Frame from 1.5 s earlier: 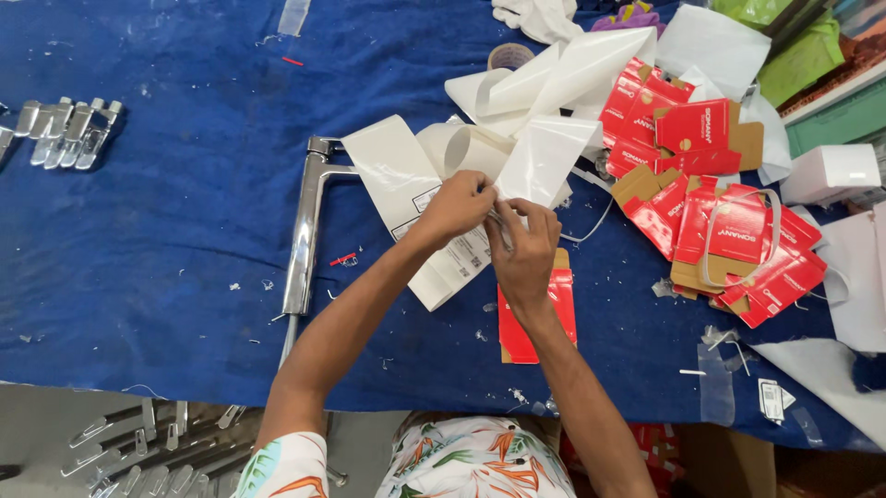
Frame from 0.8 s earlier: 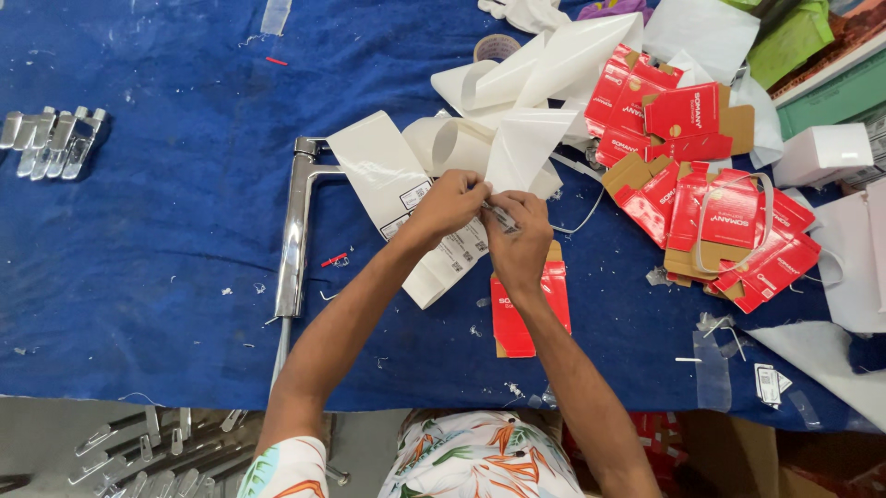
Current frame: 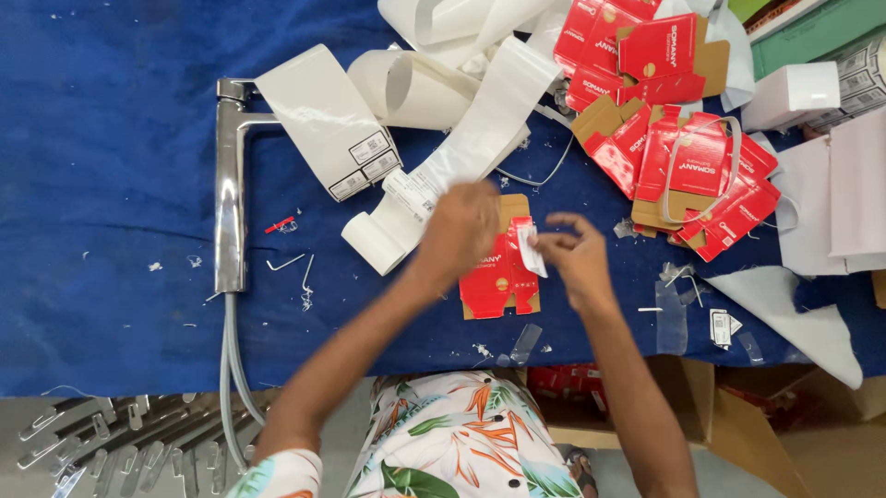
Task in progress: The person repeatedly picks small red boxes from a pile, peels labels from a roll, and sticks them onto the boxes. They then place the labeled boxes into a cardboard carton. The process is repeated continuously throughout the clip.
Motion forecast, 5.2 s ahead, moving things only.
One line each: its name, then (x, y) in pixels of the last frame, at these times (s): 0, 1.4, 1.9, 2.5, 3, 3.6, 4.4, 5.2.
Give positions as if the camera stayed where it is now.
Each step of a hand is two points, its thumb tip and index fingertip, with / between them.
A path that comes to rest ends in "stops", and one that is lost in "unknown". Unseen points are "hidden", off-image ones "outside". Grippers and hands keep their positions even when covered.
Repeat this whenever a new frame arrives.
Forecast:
wide roll of small black-bordered labels: (353, 155) (326, 131) (327, 124) (337, 155) stops
flat red Somany box: (500, 270) (500, 270) (500, 270) (478, 250) (487, 252) (501, 267) hidden hidden
long white QR label: (532, 250) hidden (481, 225) hidden hidden (517, 265) hidden hidden
small black-bordered label: hidden hidden (342, 148) (538, 191) (491, 208) (523, 219) hidden hidden
left hand: (490, 205)/(487, 191) (334, 125)/(337, 123) (323, 115)/(332, 110) (523, 259)/(507, 207) (522, 250)/(514, 230) (526, 233)/(534, 225) (467, 235)/(467, 227) (330, 205)/(328, 198)
right hand: (535, 239)/(547, 216) (360, 148)/(351, 123) (354, 154)/(343, 144) (536, 188)/(551, 155) (490, 207)/(495, 176) (551, 238)/(556, 226) (573, 400)/(573, 395) (706, 373)/(687, 375)

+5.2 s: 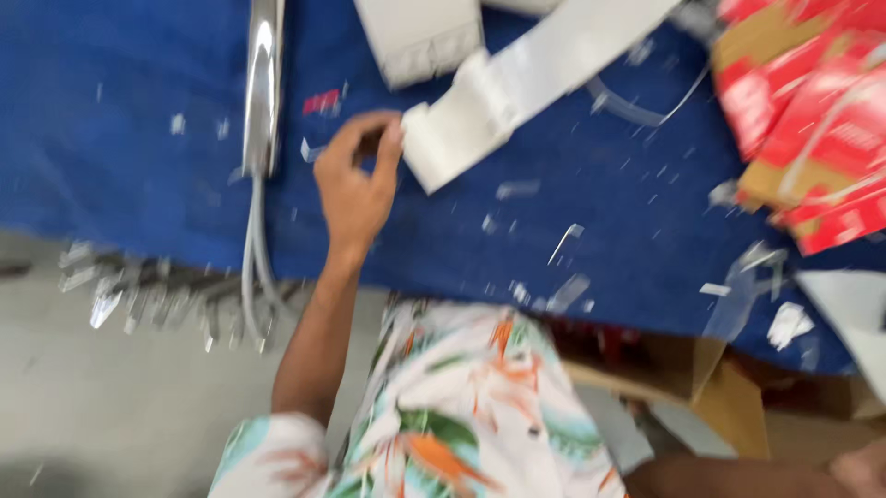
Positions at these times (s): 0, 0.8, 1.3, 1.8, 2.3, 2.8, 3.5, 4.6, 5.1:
left hand: (398, 140)/(397, 132) (373, 142)/(358, 130) (335, 113)/(337, 127) (320, 116)/(322, 123) (344, 119)/(350, 130) (345, 117)/(351, 137) (346, 136)/(334, 122) (568, 242)/(565, 227) (621, 271)/(617, 271)
right hand: (782, 409)/(752, 401) (618, 372)/(626, 354) (564, 346)/(565, 338) (623, 401)/(637, 375) (642, 387)/(674, 387) (698, 385)/(691, 389) (558, 383)/(538, 333) (585, 373)/(563, 331) (748, 417)/(747, 400)

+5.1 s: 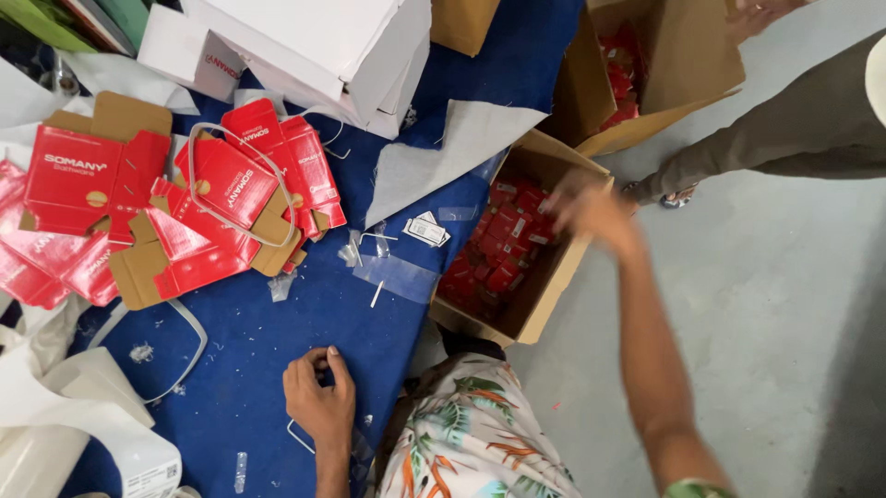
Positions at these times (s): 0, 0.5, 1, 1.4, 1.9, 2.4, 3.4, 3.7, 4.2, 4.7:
left hand: (331, 347)/(328, 352) (331, 329)/(328, 332) (315, 330)/(311, 335) (297, 373)/(266, 385) (349, 340)/(258, 346) (369, 307)/(283, 299) (399, 290)/(332, 272) (394, 333)/(355, 307) (370, 466)/(350, 461) (129, 497)/outside
right hand: (563, 227)/(550, 216) (612, 180)/(615, 173) outside (673, 474)/(662, 478) (726, 352)/(714, 345) (697, 408)/(689, 409) (656, 390)/(649, 387) (572, 356)/(572, 356) (497, 322)/(501, 321) (367, 385)/(368, 372)

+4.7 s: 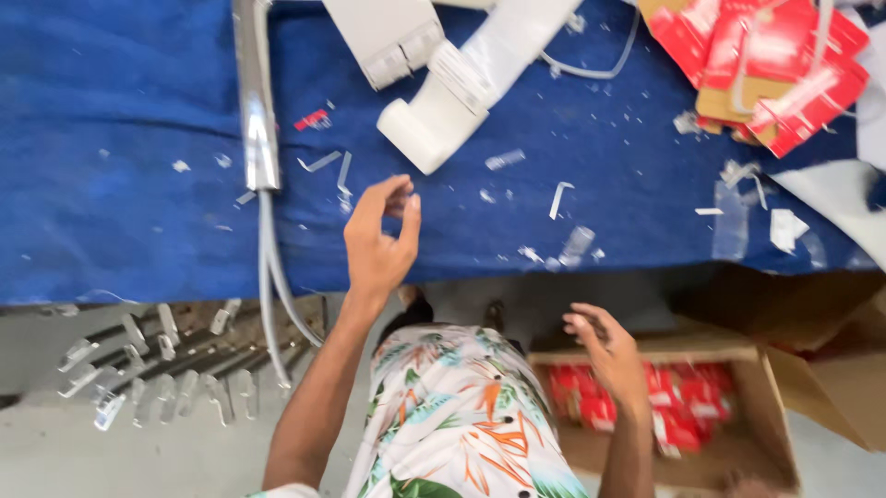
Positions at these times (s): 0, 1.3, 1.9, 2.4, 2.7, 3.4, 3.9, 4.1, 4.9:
wide roll of small black-bordered labels: (399, 44) (399, 44) (349, 75) (355, 69) (342, 78) stops
flat red Somany box: (810, 104) (810, 104) (810, 104) (810, 104) (820, 126) (828, 138) outside (785, 163) (843, 154)
bunch of flat red boxes: (741, 55) (741, 55) (741, 55) (741, 55) (741, 55) (664, 75) (656, 55) (628, 79) (617, 143)
right hand: (581, 321)/(576, 310) (584, 283)/(578, 267) (527, 246)/(524, 229) (670, 171)/(708, 147) (775, 116)/(850, 112) (750, 138)/(772, 120) (836, 163)/(867, 149) (683, 162)/(693, 142) (725, 154)/(745, 148)

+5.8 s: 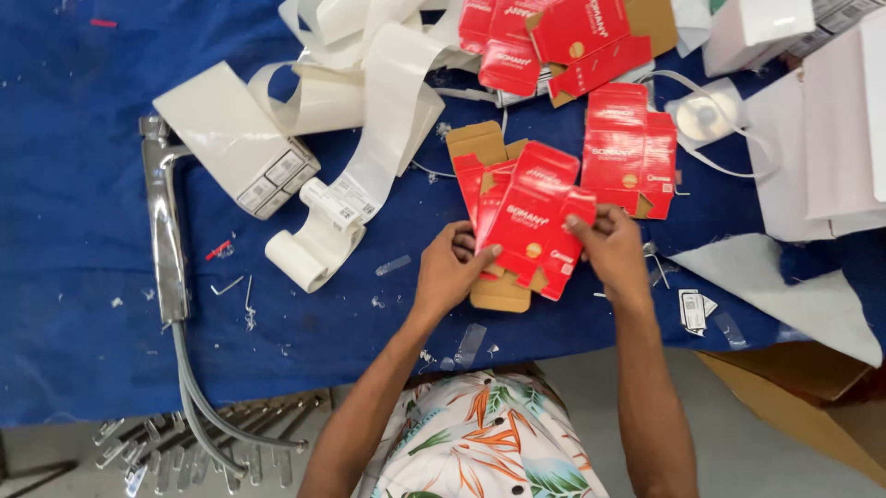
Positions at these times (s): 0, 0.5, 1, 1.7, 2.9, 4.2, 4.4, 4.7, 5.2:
wide roll of small black-bordered labels: (270, 173) (270, 173) (270, 173) (270, 173) (270, 173) (270, 173) (270, 173) (218, 167) (195, 168)
flat red Somany box: (540, 221) (590, 230) (400, 297) (447, 283) hidden (431, 276) stops
bunch of flat red boxes: (487, 201) (503, 175) (490, 153) stops
left hand: (497, 247)/(475, 223) (461, 223)/(470, 208) (386, 298)/(381, 261) (426, 285)/(405, 234) (466, 287)/(459, 251) (287, 288)/(265, 271) (218, 245)/(193, 234) (190, 172)/(201, 169) (196, 160)/(220, 174)
right hand: (572, 214)/(580, 208) (588, 275)/(609, 263) (474, 292)/(473, 262) (477, 289)/(485, 271) (393, 283)/(393, 257) (411, 261)/(416, 248) (346, 252)/(351, 239) (243, 210)/(238, 196) (204, 196)/(185, 185)

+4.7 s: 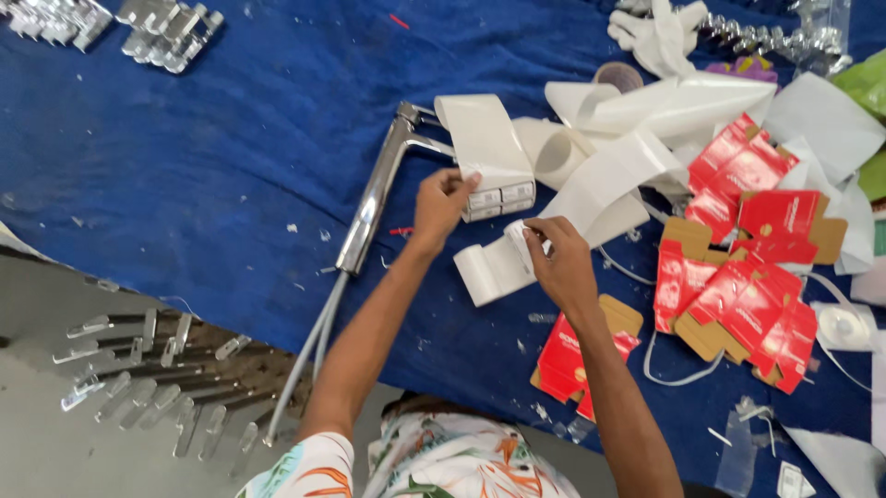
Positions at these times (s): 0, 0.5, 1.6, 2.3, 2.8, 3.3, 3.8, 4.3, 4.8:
roll of long white labels: (498, 266) (498, 266) (498, 266) (498, 266) (498, 266) (516, 270) (531, 263) (510, 259) (485, 252)
wide roll of small black-bordered labels: (496, 187) (496, 181) (514, 171) stops
flat red Somany box: (581, 357) (581, 357) (600, 370) (576, 356) (597, 356) stops
small black-bordered label: hidden (483, 197) (700, 335) (607, 326) (627, 328) stops
left hand: (475, 178)/(471, 179) (484, 173)/(486, 191) (616, 340)/(618, 306) (617, 374)/(623, 361) (622, 357)/(629, 341) (551, 234)/(544, 205) (581, 199)/(573, 197) (570, 189)/(564, 193) (538, 183)/(536, 183)
right hand: (525, 233)/(525, 221) (489, 204)/(489, 189) (695, 326)/(711, 306) (614, 326)/(626, 306) (651, 346)/(658, 326) (571, 243)/(590, 250) (611, 232)/(626, 230) (582, 228)/(593, 211) (561, 224)/(571, 208)

